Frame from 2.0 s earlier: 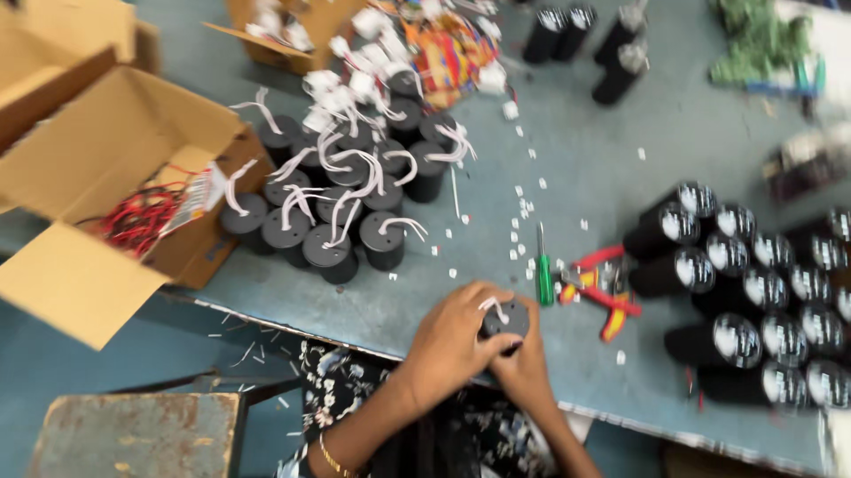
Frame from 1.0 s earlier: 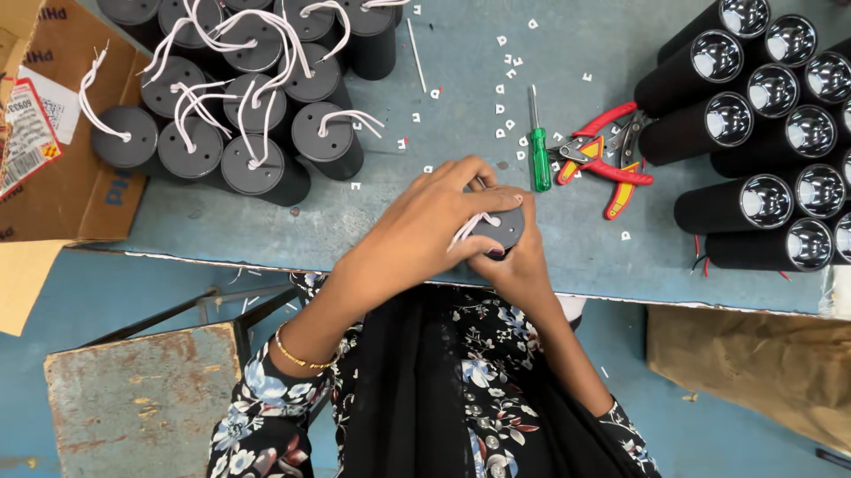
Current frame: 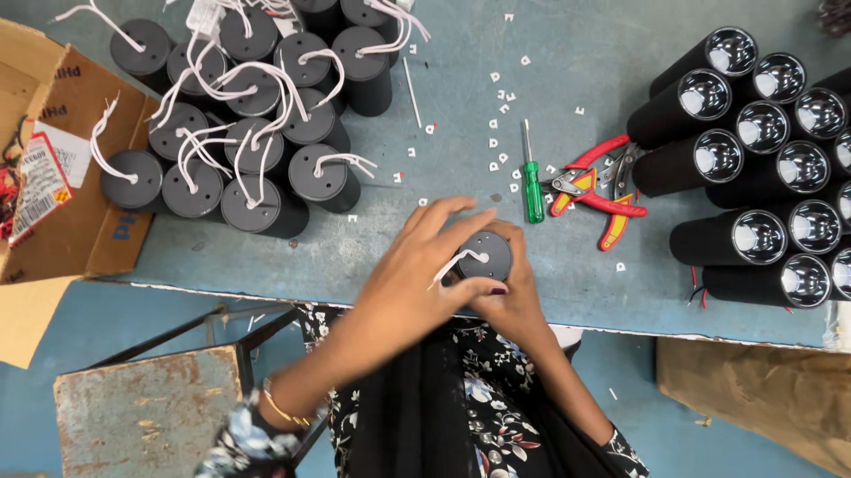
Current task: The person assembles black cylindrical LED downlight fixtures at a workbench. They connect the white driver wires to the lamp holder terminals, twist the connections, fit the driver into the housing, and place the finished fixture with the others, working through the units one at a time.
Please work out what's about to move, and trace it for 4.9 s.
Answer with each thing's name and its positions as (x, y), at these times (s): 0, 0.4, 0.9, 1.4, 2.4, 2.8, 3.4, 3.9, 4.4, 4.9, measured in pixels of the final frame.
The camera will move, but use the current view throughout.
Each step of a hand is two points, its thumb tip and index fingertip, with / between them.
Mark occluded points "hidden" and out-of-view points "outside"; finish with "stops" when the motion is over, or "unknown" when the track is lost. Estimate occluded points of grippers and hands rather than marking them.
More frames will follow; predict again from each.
left hand: (487, 291)/(485, 218) (500, 285)/(477, 230) (494, 290)/(506, 212) (493, 289)/(484, 237) (476, 270)/(466, 224) (472, 278)/(485, 232) (481, 264)/(464, 220) (476, 280)/(481, 228) (477, 273)/(470, 223) (463, 244)/(465, 226)
right hand: (455, 280)/(483, 229) (459, 278)/(483, 229) (461, 284)/(488, 225) (464, 283)/(493, 226) (486, 268)/(496, 233) (467, 285)/(495, 230) (476, 269)/(489, 230) (465, 279)/(491, 229) (470, 272)/(490, 230) (476, 267)/(487, 232)

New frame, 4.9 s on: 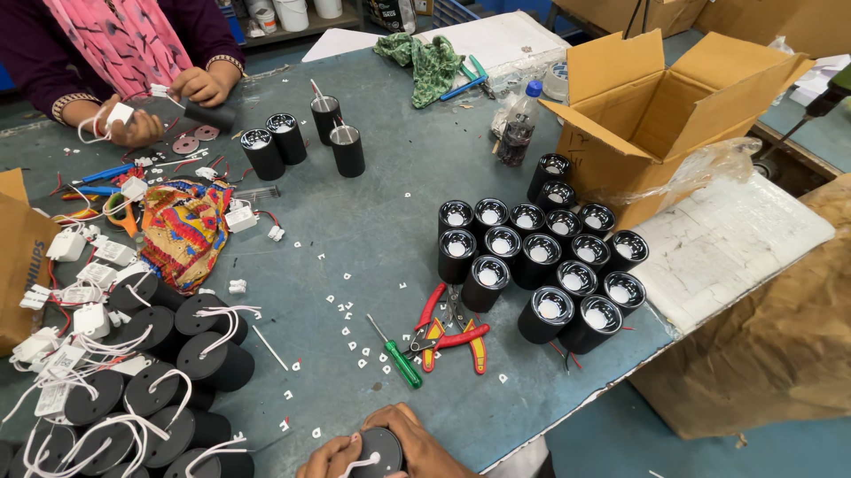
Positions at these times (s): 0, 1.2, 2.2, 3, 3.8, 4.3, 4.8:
black capped cylindrical fixture with white wires: (376, 454) (372, 458) (371, 461) (355, 475) (355, 462) (353, 477) outside
left hand: (371, 446)/(361, 431) (354, 445)/(360, 409) (348, 438)/(362, 419) (326, 461)/(360, 432) (351, 443)/(365, 431) (329, 475)/(354, 441) (344, 450)/(360, 438)
right hand: (375, 468)/(371, 429) (383, 439)/(349, 434) (384, 447)/(354, 426) (379, 437)/(349, 422) (363, 469)/(353, 403) (372, 443)/(349, 419) (364, 467)/(363, 387)

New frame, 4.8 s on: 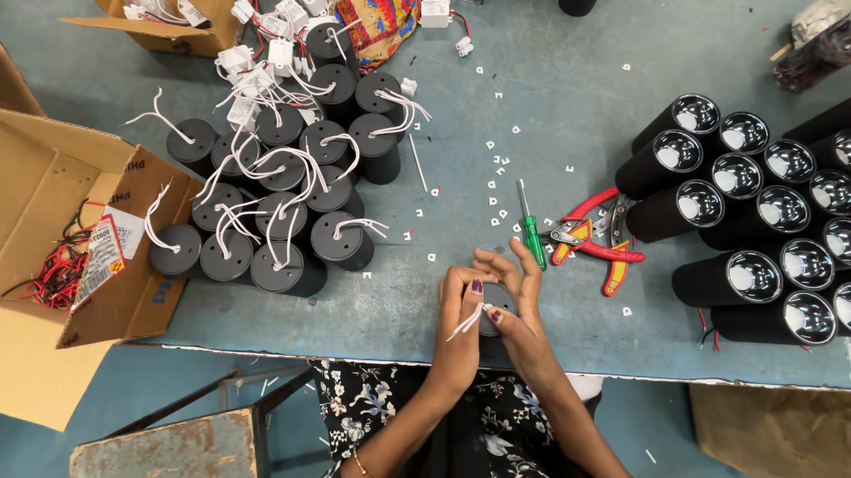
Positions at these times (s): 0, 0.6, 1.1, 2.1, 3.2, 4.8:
black capped cylindrical fixture with white wires: (489, 316) (484, 315) (490, 371) (405, 333) (249, 306) (249, 306)
left hand: (477, 286)/(489, 285) (481, 338)/(464, 293) (504, 407)/(495, 344) (421, 369)/(383, 299) (268, 360)/(152, 361) unknown
right hand: (495, 311)/(512, 243) (462, 337)/(481, 287) (471, 402)/(486, 342) (393, 394)/(405, 303) outside (356, 368)/(358, 345)

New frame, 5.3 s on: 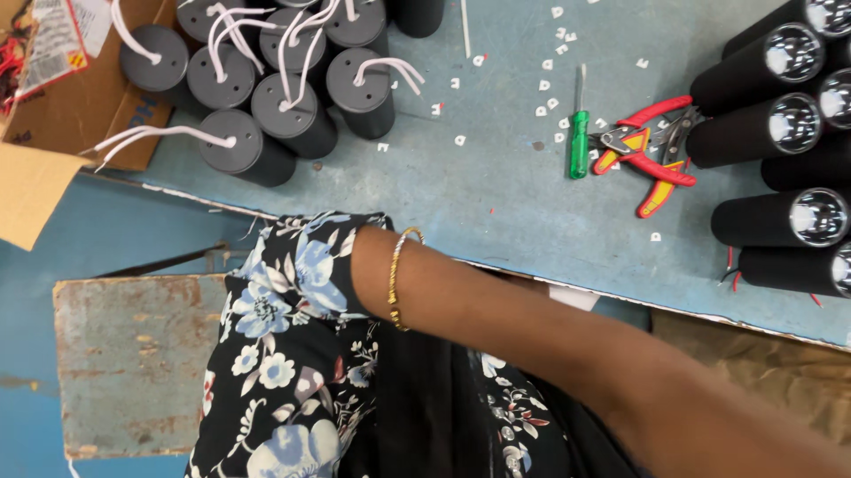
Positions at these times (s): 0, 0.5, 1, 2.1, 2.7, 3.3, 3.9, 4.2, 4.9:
black cylindrical housing with red and black wires: (781, 220) (781, 220) (780, 222) (504, 193) (497, 185) stops
thin white sleeve tube: (465, 28) (465, 28) (465, 28) (465, 28) (518, 21) (573, 56) (568, 67) (568, 65) (567, 97)
right hand: (352, 246)/(355, 224) (525, 302)/(524, 276) (797, 236)/outside (460, 40)/(485, 24) (542, 29)/(538, 32) (583, 76)/(567, 65) (578, 79)/(568, 70) (577, 79)/(566, 70) (562, 117)/(550, 111)

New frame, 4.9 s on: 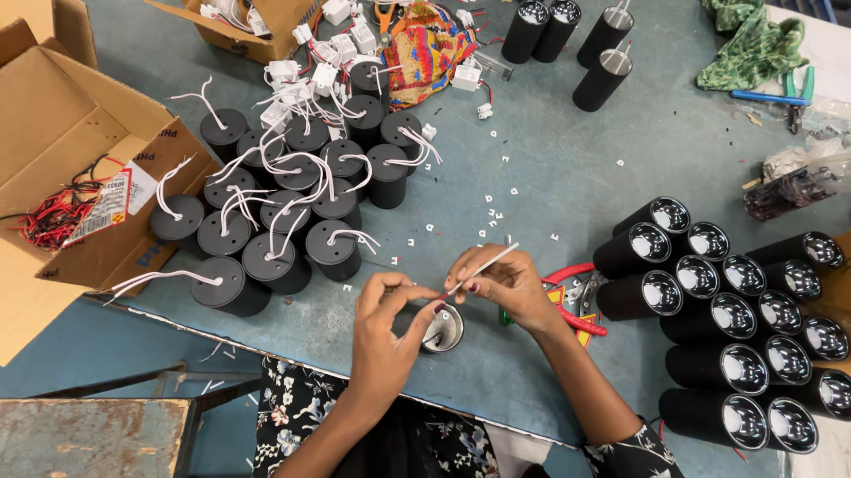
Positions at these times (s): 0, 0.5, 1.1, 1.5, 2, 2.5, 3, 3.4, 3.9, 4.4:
thin white sleeve tube: (487, 264) (483, 274) (483, 280) (461, 298) (473, 293) (467, 302) (451, 308) hidden hidden hidden
right hand: (472, 283)/(465, 278) (472, 299)/(470, 293) (466, 304)/(463, 294) (449, 318)/(440, 307) (469, 311)/(452, 303) (470, 321)/(456, 312) (441, 326)/(458, 315) (445, 316)/(437, 309) (432, 319)/(443, 310) (460, 305)/(455, 299)

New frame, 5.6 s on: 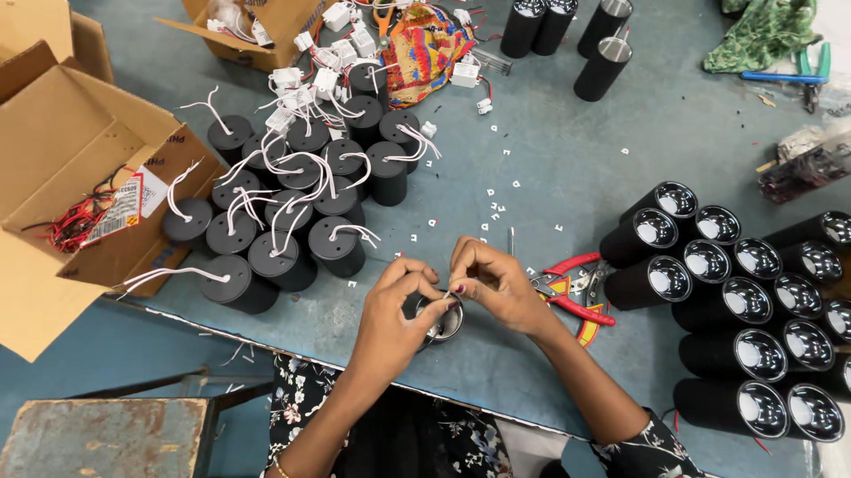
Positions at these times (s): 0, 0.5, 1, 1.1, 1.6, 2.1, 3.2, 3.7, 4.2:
left hand: (446, 305)/(435, 298) (436, 304)/(438, 283) (445, 307)/(439, 296) (443, 305)/(436, 293) (444, 307)/(443, 304) (457, 234)/(476, 249) (485, 184)/(475, 221) (475, 183)/(466, 216) (481, 191)/(472, 225)
right hand: (456, 285)/(459, 287) (487, 226)/(480, 231) (459, 294)/(456, 289) (457, 298)/(456, 293) (455, 292)/(457, 291) (493, 232)/(485, 243) (484, 229)/(477, 239) (371, 7)/outside (358, 33)/(356, 25)

